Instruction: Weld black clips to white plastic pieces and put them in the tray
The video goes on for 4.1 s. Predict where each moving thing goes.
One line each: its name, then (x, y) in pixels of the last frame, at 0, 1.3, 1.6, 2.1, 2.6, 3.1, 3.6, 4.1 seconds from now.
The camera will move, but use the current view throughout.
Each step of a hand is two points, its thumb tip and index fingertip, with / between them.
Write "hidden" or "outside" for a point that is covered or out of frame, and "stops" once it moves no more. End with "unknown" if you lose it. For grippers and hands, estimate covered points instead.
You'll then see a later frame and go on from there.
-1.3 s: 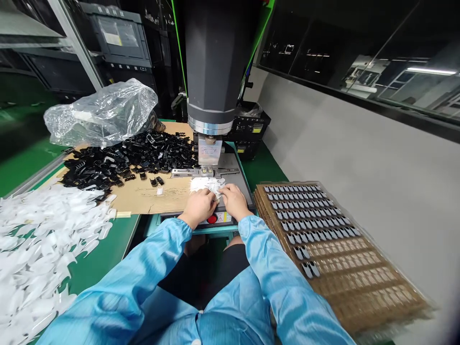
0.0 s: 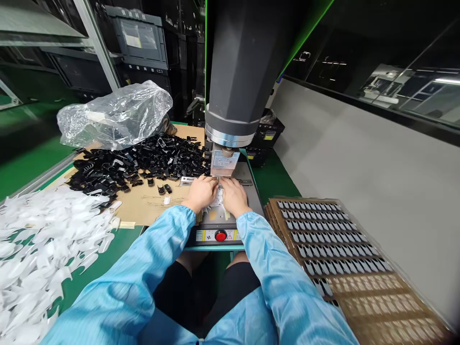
black plastic clip: (161, 190) (154, 187) (155, 190) (156, 191) (165, 184) (214, 180) stops
black plastic clip: (168, 188) (171, 190) (175, 193) (183, 198) (195, 194) (222, 180) stops
left hand: (217, 187)/(219, 184) (156, 191)/(162, 187) (156, 194)/(162, 191) (156, 194)/(163, 189) (166, 188)/(170, 184) (216, 181)/(217, 179) (214, 188)/(218, 178) (190, 236)/(200, 212)
right hand: (225, 190)/(219, 179) (166, 197)/(171, 190) (181, 198)/(174, 195) (189, 201)/(182, 194) (201, 196)/(196, 193) (225, 182)/(223, 179) (226, 190)/(224, 177) (259, 235)/(255, 219)

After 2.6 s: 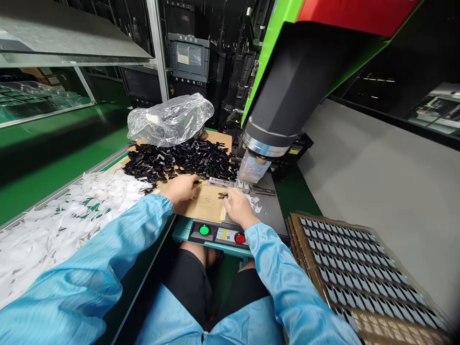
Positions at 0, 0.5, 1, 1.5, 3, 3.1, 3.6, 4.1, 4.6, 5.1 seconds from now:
black plastic clip: (198, 182) (241, 186) (241, 185) (244, 186) (244, 186) (244, 186) (244, 186) (239, 183) (246, 223) (249, 247)
black plastic clip: (223, 196) (248, 187) (248, 187) (249, 187) (249, 187) (249, 187) (249, 187) (245, 184) (258, 225) (257, 249)
left hand: (197, 186)/(200, 183) (242, 187)/(242, 185) (239, 194)/(243, 184) (212, 234)/(223, 213) (234, 220)/(229, 199) (237, 222)/(233, 201) (237, 194)/(236, 182) (244, 186)/(244, 184) (247, 229)/(243, 220) (250, 254)/(247, 244)
right hand: (228, 199)/(223, 195) (250, 190)/(248, 187) (250, 197)/(250, 185) (279, 248)/(277, 231) (247, 212)/(256, 197) (247, 212)/(257, 197) (251, 199)/(256, 186) (247, 185)/(247, 185) (252, 228)/(254, 220) (252, 253)/(254, 241)

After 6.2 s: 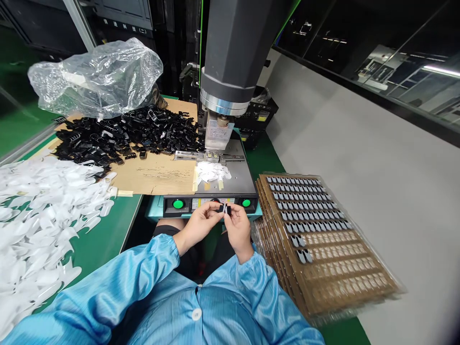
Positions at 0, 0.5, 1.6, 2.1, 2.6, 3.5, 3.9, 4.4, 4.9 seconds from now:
black plastic clip: (221, 208) (220, 209) (221, 211) (223, 215) (201, 154) hidden hidden hidden hidden
black plastic clip: (229, 210) (232, 209) (227, 212) (229, 216) (247, 180) (235, 163) stops
small white plastic piece: hidden hidden hidden hidden hidden hidden (217, 174) (201, 177) (197, 161)
small white plastic piece: hidden hidden hidden hidden hidden hidden hidden (229, 177) (233, 168)
left hand: (226, 214)/(223, 208) (221, 208)/(224, 207) (225, 216)/(225, 207) (226, 222)/(228, 212) (203, 160)/(204, 147) (111, 126)/(105, 122) (215, 181)/(218, 177) (203, 182)/(199, 182) (195, 166)/(198, 165)
right hand: (225, 213)/(228, 205) (235, 209)/(233, 201) (230, 213)/(229, 213) (231, 215)/(231, 216) (241, 183)/(242, 176) (234, 176)/(230, 171) (231, 176)/(229, 173) (232, 178)/(230, 177) (237, 169)/(232, 166)

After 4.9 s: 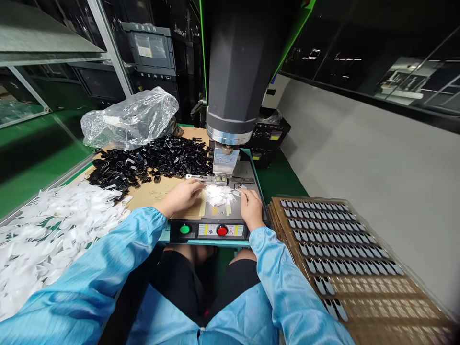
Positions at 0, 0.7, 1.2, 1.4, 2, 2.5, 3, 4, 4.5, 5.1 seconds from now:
small white plastic piece: (203, 185) (219, 177) (218, 177) (218, 177) (218, 177) (218, 177) (218, 177) hidden hidden hidden
small white plastic piece: (239, 193) (223, 179) (224, 178) (224, 178) (224, 178) (224, 178) (224, 178) hidden hidden hidden
small white plastic piece: hidden hidden hidden (238, 193) (249, 202) (237, 196) (238, 195) hidden hidden hidden
handful of black clips: hidden hidden hidden hidden hidden (162, 171) (164, 171) (170, 190) stops
black plastic clip: hidden hidden hidden hidden hidden hidden hidden (169, 202) (174, 199) (185, 199)
black plastic clip: hidden hidden hidden hidden hidden hidden hidden (190, 190) (191, 191) (221, 182)
left hand: (200, 190)/(204, 189) (217, 183)/(222, 181) (216, 187)/(220, 182) (204, 187)/(207, 182) (195, 187)/(197, 187) (188, 182)/(187, 179) (173, 172)/(167, 167) (173, 206)/(171, 200) (176, 205)/(174, 201) (182, 206)/(185, 209)
right hand: (244, 193)/(238, 190) (224, 186)/(221, 176) (243, 190)/(241, 186) (239, 195)/(239, 191) (253, 207)/(255, 204) (243, 201)/(240, 198) (242, 202)/(239, 200) (201, 196)/(195, 191) (196, 192)/(195, 190) (221, 185)/(219, 180)

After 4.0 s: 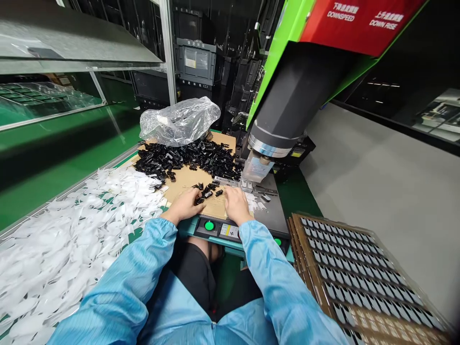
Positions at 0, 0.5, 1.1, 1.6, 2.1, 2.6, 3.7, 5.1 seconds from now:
black plastic clip: (199, 200) (205, 198) (214, 199) (216, 204) (236, 187) (244, 185) hidden (243, 184)
black plastic clip: (219, 193) (220, 194) (249, 190) (250, 186) (250, 186) (250, 186) hidden (252, 187)
left hand: (202, 204)/(200, 198) (205, 204)/(204, 200) (211, 206)/(214, 209) (214, 206)/(216, 205) (237, 189)/(237, 187) (246, 193)/(246, 184) (208, 226)/(221, 212) (248, 189)/(247, 178)
right hand: (228, 200)/(223, 194) (224, 195)/(222, 193) (248, 193)/(245, 188) (254, 191)/(250, 185) (255, 194)/(250, 184) (254, 195)/(249, 184) (281, 246)/(277, 225) (250, 188)/(255, 182)

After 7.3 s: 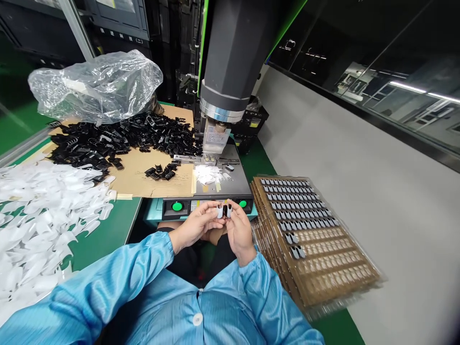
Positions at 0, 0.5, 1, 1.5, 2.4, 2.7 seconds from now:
black plastic clip: (220, 211) (224, 220) (218, 217) (241, 234) (293, 241) (293, 241)
black plastic clip: (229, 211) (234, 220) (226, 223) (246, 241) (301, 241) (300, 241)
left hand: (219, 212)/(221, 206) (223, 221)/(227, 213) (220, 218)/(220, 210) (227, 233)/(224, 228) stops
right hand: (231, 211)/(230, 202) (236, 221)/(233, 211) (222, 227)/(225, 217) (241, 237)/(243, 232) (301, 241)/(307, 239) (309, 244)/(314, 237)

